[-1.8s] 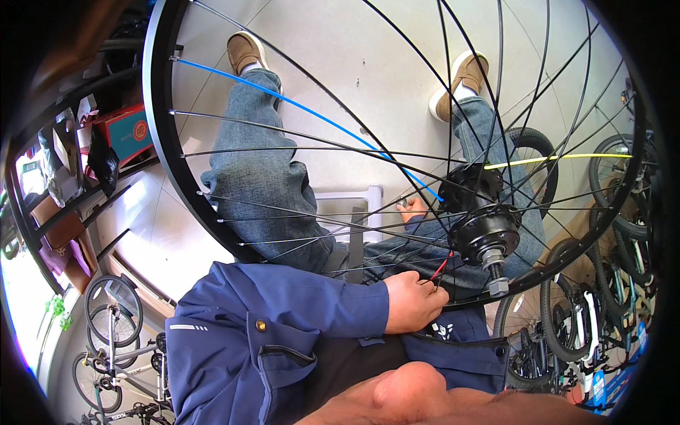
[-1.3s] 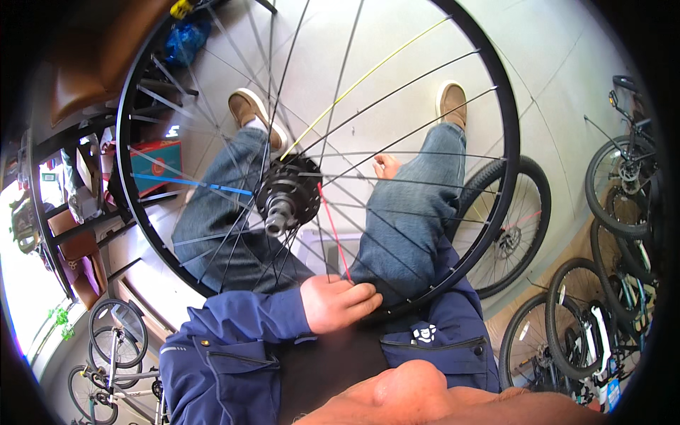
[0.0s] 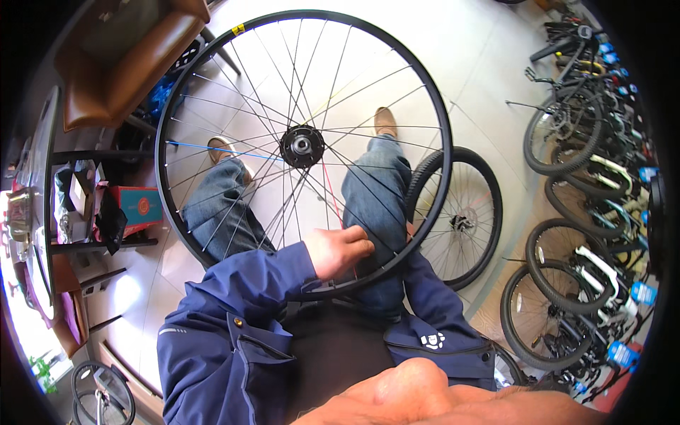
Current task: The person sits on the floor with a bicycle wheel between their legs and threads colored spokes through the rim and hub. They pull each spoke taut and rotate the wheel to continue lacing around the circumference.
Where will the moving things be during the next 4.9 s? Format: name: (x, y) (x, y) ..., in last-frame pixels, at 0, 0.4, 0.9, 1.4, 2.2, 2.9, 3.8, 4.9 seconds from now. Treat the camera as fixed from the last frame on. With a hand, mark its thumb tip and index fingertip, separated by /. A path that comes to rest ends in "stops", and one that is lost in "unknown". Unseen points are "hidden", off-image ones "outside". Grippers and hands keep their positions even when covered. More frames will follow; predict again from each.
thin metal spoke nipple tool: hidden (405, 265) (392, 257) (399, 263) (410, 272) (392, 273) (392, 289) (397, 278)
left hand: (356, 261)/(371, 248) (356, 262)/(370, 255) (366, 263)/(378, 256) (363, 262)/(370, 257) (363, 257)/(368, 253) (358, 259)/(369, 254) (356, 263)/(361, 257) (359, 256)/(361, 252)
right hand: (388, 223)/(390, 221) (408, 273)/(410, 264) (379, 261)/(393, 249) (420, 291)/(402, 289) (405, 284)/(408, 279) (399, 282)/(402, 278) (389, 294)/(392, 290) (390, 286)/(392, 283)

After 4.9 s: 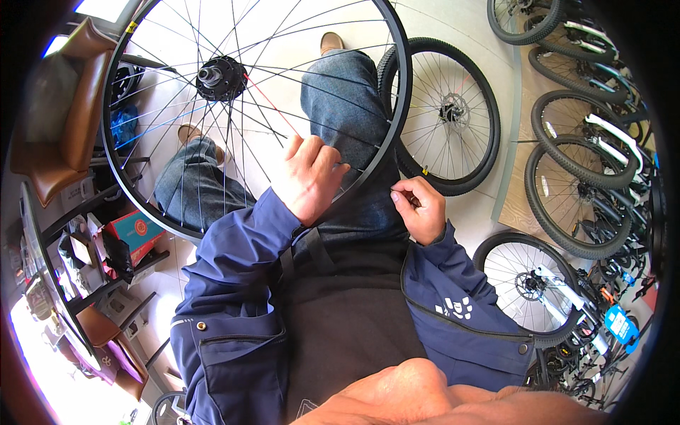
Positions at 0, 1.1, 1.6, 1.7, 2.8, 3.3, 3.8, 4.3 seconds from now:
black bicycle wheel without tire, with colored spokes: (224, 81) (225, 80) (225, 80) (225, 80) (225, 79) (228, 80) (236, 75) (241, 73)
left hand: (342, 169)/(339, 161) (335, 173)/(349, 159) (334, 170)/(349, 158) (333, 170)/(349, 157) (354, 183)/(364, 167) (357, 178)/(361, 166) (360, 178)/(363, 166) (365, 172)/(371, 162)
right hand: (395, 194)/(397, 190) (396, 187)/(397, 188) (392, 188)/(398, 187) (392, 187)/(398, 187) (383, 186)/(390, 181) (385, 188)/(392, 184) (390, 183)/(394, 180) (391, 181)/(396, 177)

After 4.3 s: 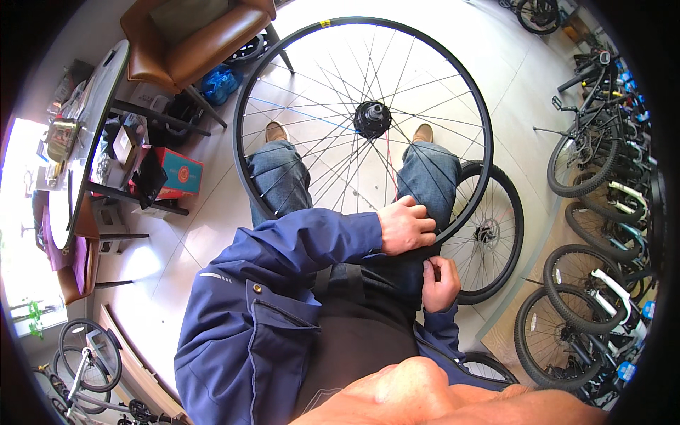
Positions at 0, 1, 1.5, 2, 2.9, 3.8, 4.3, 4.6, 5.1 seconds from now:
left hand: (415, 245)/(422, 240) (417, 246)/(425, 240) (419, 247)/(425, 241) (419, 246)/(424, 240) (420, 247)/(425, 242) (420, 247)/(427, 241) (423, 246)/(430, 240) (358, 156)/(360, 146) (358, 177)/(353, 149)
right hand: (427, 262)/(432, 261) (427, 261)/(432, 259) (427, 261)/(432, 258) (427, 260)/(432, 258) (427, 260)/(432, 257) (429, 265)/(432, 266) (445, 268)/(442, 266) (436, 198)/(429, 190) (386, 156)/(373, 143)

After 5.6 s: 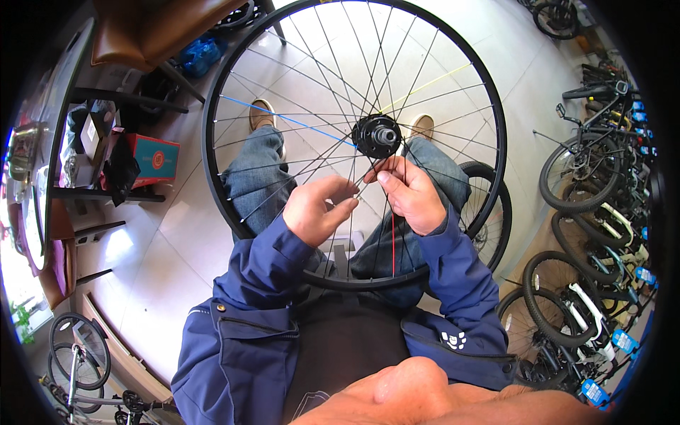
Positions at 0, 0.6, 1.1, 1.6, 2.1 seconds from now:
thin metal spoke nipple tool: hidden hidden (392, 193) (377, 197) (351, 216)
left hand: (352, 204)/(351, 189) (341, 206)/(342, 198) (324, 221)/(331, 203) (334, 224)/(339, 211) (339, 222)/(343, 207)
right hand: (380, 172)/(374, 168) (378, 183)/(370, 174) (395, 197)/(389, 193) (372, 214)/(366, 205) (354, 222)/(354, 208)

